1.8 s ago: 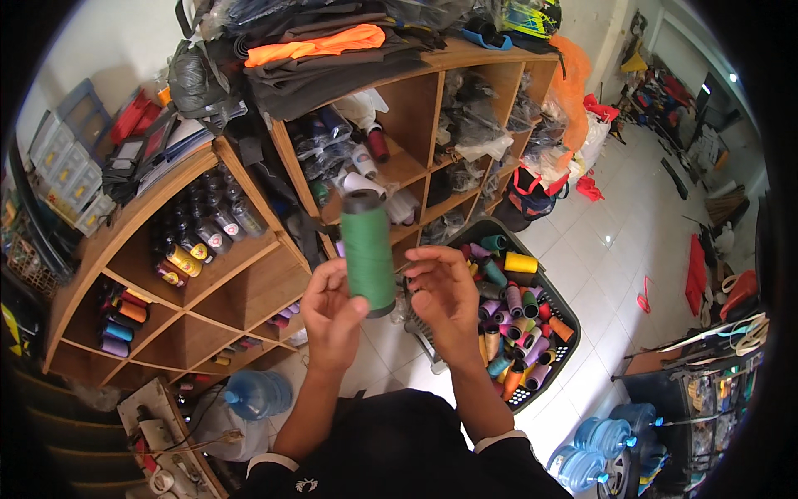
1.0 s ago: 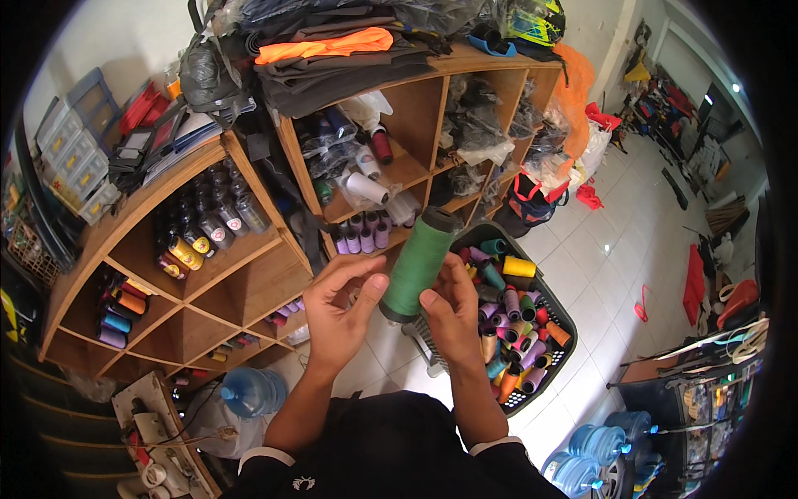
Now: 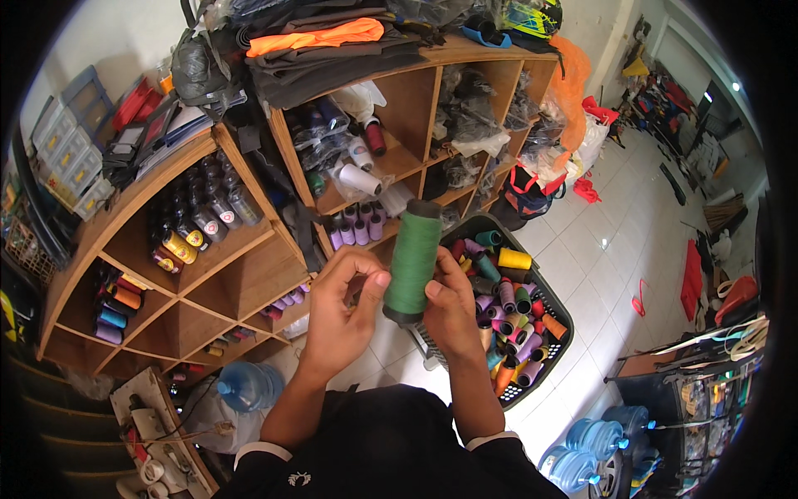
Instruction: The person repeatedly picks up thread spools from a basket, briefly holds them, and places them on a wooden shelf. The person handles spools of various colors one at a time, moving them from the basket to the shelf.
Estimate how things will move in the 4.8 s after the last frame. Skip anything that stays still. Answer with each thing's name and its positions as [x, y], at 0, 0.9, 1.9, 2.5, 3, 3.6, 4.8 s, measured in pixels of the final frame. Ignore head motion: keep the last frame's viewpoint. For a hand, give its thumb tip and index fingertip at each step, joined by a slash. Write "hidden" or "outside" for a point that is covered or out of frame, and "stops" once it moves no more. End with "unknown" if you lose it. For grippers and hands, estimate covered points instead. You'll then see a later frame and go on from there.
green thread spool: [413, 262] [410, 265] [383, 257] [363, 258] [311, 304] [186, 341] [136, 291]
left hand: [386, 275]/[383, 279] [393, 294]/[394, 262] [381, 283]/[385, 261] [360, 293]/[355, 262] [330, 326]/[312, 298] [207, 355]/[192, 342] [151, 306]/[146, 302]
right hand: [427, 285]/[414, 245] [433, 281]/[404, 254] [401, 288]/[406, 251] [369, 305]/[380, 253] [341, 325]/[338, 300] [216, 372]/[207, 330] [152, 318]/[152, 291]

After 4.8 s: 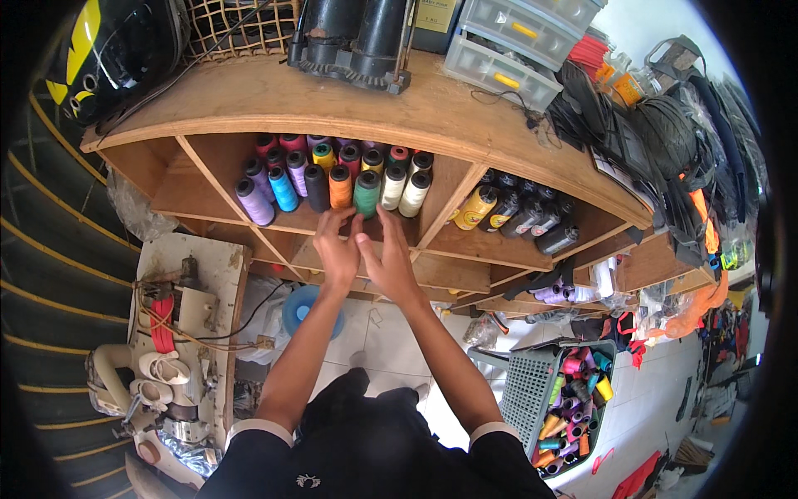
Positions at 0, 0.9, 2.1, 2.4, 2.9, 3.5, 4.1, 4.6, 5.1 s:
mustard yellow thread spool: hidden hidden [566, 455] [566, 455] [564, 462] [564, 453] [555, 435] stops
teal thread spool: [550, 444] [550, 444] [550, 444] [550, 444] [550, 444] [550, 444] [550, 444] [552, 444] [590, 445]
left hand: [358, 219]/[353, 209] [359, 247]/[361, 237] [382, 355]/[381, 353] [413, 378]/[407, 376] [370, 377]/[365, 374] [411, 390]/[403, 387] [400, 390]/[391, 388] [403, 388]/[395, 387] [378, 378]/[373, 379]
right hand: [361, 242]/[381, 208] [370, 253]/[374, 227] [515, 453]/[518, 454] [553, 462]/[556, 464] [556, 467]/[556, 467] [550, 465]/[549, 457] [538, 455]/[550, 451] [545, 444]/[554, 443] [579, 454]/[578, 456]

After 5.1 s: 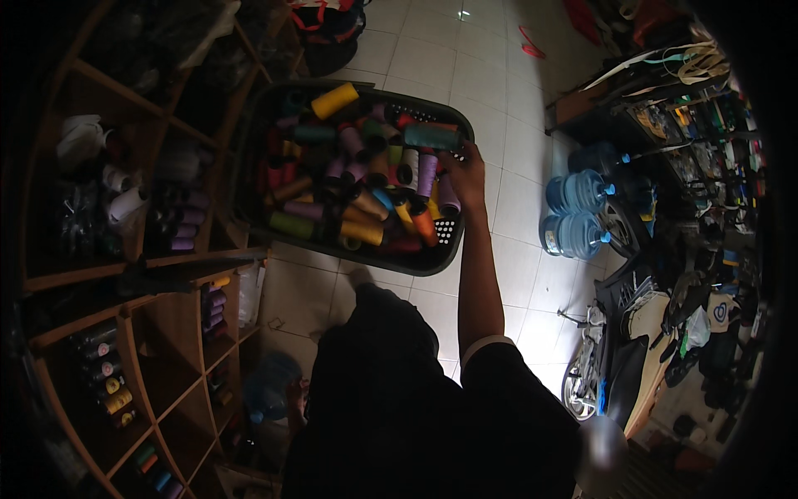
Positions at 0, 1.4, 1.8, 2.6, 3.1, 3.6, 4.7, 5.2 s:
teal thread spool: [431, 137] [394, 126] stops
red thread spool: hidden [423, 163] [262, 278] [204, 330] [210, 334] [206, 329] [208, 322] [207, 318]
left hand: [300, 377]/[303, 377] [281, 351]/[285, 348] [260, 326]/[244, 297] [205, 357]/[219, 314] [208, 357]/[229, 310] [209, 354]/[229, 329] [210, 347]/[234, 324] [239, 354]/[215, 324]
right hand: [443, 156]/[452, 151] [429, 157]/[438, 148] [270, 282]/[259, 234] [221, 362]/[204, 313] [218, 346]/[216, 325] [248, 308]/[249, 300] [279, 256]/[269, 240] [230, 357]/[208, 307]

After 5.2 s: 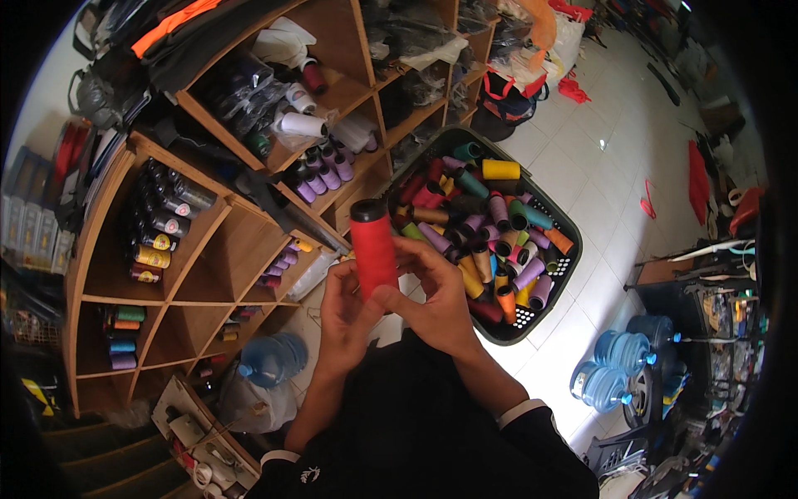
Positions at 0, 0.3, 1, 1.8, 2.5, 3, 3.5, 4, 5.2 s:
red thread spool: [374, 252] [373, 264] [353, 256] [325, 255] [271, 269] [279, 265] [244, 275] [202, 330] [133, 376]
left hand: [379, 295]/[365, 262] [389, 306]/[360, 277] [370, 293]/[335, 283] [342, 305]/[311, 288] [262, 302]/[295, 272] [271, 301]/[299, 273] [251, 315]/[266, 306] [212, 349]/[239, 320] [174, 382]/[163, 381]
right hand: [377, 291]/[385, 244] [377, 299]/[369, 255] [368, 294]/[368, 240] [357, 285]/[361, 214] [303, 282]/[305, 270] [324, 291]/[325, 275] [317, 299]/[316, 283] [250, 316]/[245, 300] [156, 359]/[148, 359]

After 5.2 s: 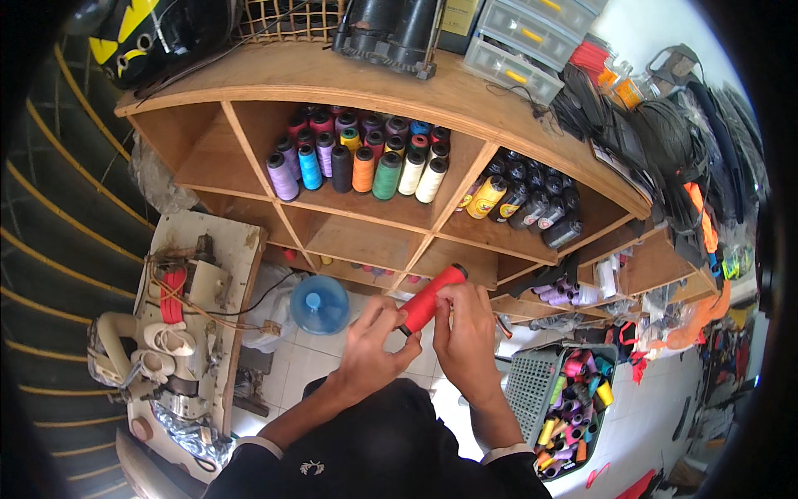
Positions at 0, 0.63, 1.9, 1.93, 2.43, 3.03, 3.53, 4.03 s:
red thread spool: [430, 299] [412, 259] [433, 197] [433, 198] [430, 200] [430, 200] [430, 200] hidden
left hand: [414, 335]/[404, 319] [397, 308]/[377, 290] [418, 219]/[418, 202] [418, 219]/[418, 202] [419, 217]/[411, 208] [339, 343]/[332, 345] [325, 357]/[321, 360] [417, 341]/[412, 342]
right hand: [445, 304]/[446, 297] [423, 283]/[431, 281] [396, 229]/[434, 217] [396, 229]/[433, 218] [400, 234]/[431, 219] [398, 349]/[404, 350] [439, 429]/[437, 431] [545, 412]/[557, 415]

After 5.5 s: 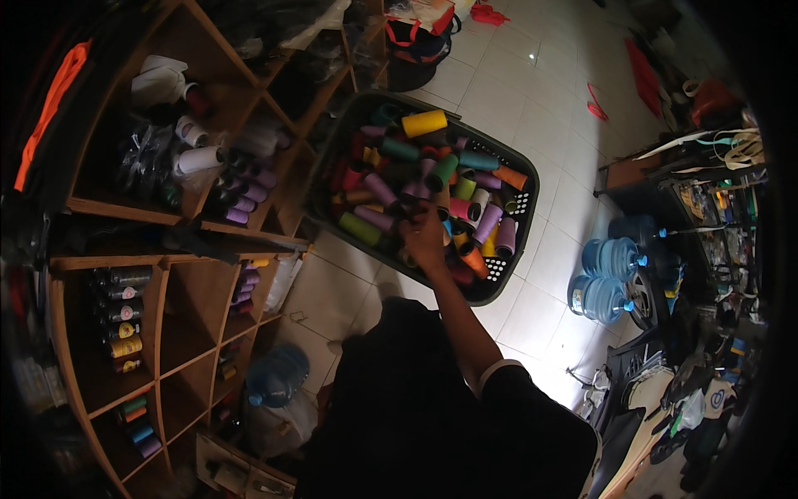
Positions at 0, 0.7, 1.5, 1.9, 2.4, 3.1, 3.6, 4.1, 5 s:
brown thread spool: hidden [445, 205] [349, 225] [288, 253] [345, 233] [394, 214] stops
pale beige thread spool: [505, 237] [505, 237] [505, 237] [505, 237] [505, 237] [474, 224] [430, 205] [270, 263] [248, 272]
left hand: [332, 383]/[334, 383] [317, 366]/[321, 367] [312, 282]/[320, 267] [311, 286]/[303, 258] [328, 287]/[311, 267] [301, 305]/[295, 299] [337, 287]/[326, 258] [320, 321]/[255, 297] [280, 333]/[236, 320]
right hand: [401, 223]/[418, 205] [446, 210]/[459, 209] [358, 259]/[363, 230] [329, 285]/[334, 244] [342, 239]/[348, 221] [479, 194]/[493, 191] [461, 194]/[476, 179] [315, 310]/[319, 281] [303, 313]/[306, 305]

